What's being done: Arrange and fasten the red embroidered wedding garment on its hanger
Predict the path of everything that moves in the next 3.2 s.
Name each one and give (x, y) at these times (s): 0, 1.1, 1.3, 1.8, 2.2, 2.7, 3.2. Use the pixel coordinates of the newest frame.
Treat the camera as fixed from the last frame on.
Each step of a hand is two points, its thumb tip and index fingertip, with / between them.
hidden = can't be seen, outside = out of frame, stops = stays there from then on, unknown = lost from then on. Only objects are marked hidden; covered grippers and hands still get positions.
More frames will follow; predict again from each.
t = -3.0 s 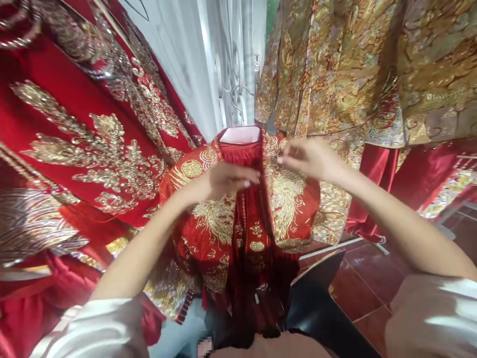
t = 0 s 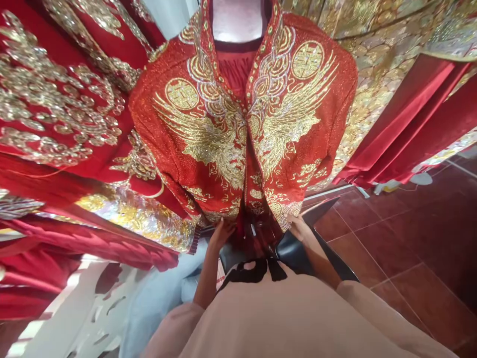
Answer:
left hand: (225, 215)/(226, 216) (256, 218)/(252, 212) (256, 217)/(252, 212) (256, 218)/(252, 212) (257, 217)/(251, 210) (257, 217)/(252, 211) (257, 219)/(252, 214)
right hand: (283, 215)/(284, 210) (263, 218)/(267, 209) (262, 218)/(266, 209) (262, 217)/(267, 209) (261, 216)/(266, 209) (262, 215)/(265, 211) (261, 215)/(266, 213)

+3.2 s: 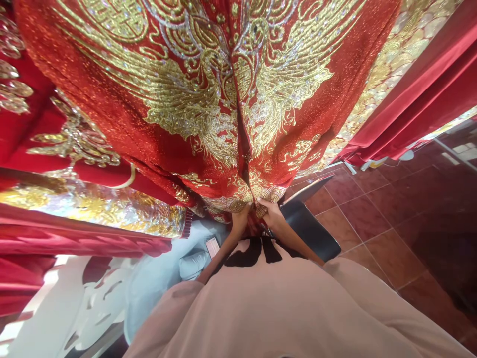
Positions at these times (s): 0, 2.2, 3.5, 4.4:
red jacket with gold phoenix embroidery: (231, 104) (216, 100) (232, 92) (234, 81)
left hand: (251, 202)/(246, 198) (247, 194)/(244, 192) outside outside
right hand: (256, 199)/(260, 197) (238, 135)/(237, 134) outside (236, 27)/(249, 14)

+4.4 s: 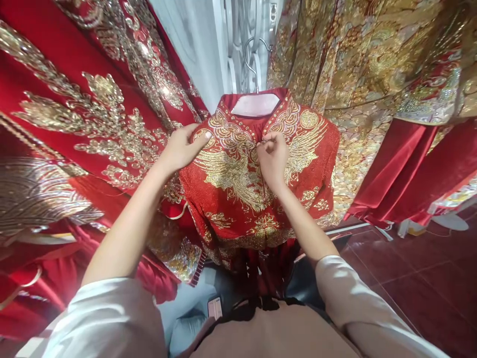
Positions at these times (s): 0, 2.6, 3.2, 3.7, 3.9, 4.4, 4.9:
red jacket with gold phoenix embroidery: (257, 174) (315, 268) stops
red pleated skirt with gold trim: (261, 266) (261, 266) (257, 184) (258, 190) (261, 191) (262, 201) (263, 196)
left hand: (210, 134)/(209, 135) (212, 214)/(210, 201) (251, 163)/(246, 157) (248, 185)/(248, 194) (242, 225)/(242, 233) (266, 182)/(266, 166) (247, 185)/(255, 177)
right hand: (260, 146)/(266, 143) (366, 238)/(366, 235) (276, 158)/(267, 153) (274, 150)/(267, 145) (274, 149)/(266, 144) (274, 177)/(265, 174) (299, 268)/(313, 264)

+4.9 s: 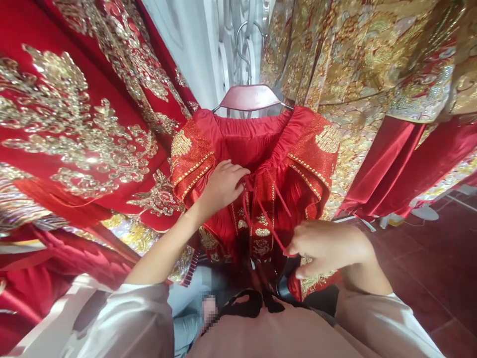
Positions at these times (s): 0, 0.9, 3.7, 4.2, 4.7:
red pleated skirt with gold trim: (257, 194) (253, 186) (244, 231) (241, 221) (243, 224)
pink and black hanger: (250, 97) (250, 97) (250, 97) (250, 97) (260, 92)
left hand: (240, 183)/(249, 174) (240, 180)/(247, 182) (190, 191)/(193, 190) (187, 174)/(184, 174) unknown
right hand: (294, 266)/(308, 261) (250, 193)/(249, 202) (317, 161)/(317, 153) (324, 114)/(310, 137) (322, 124)/(326, 131)

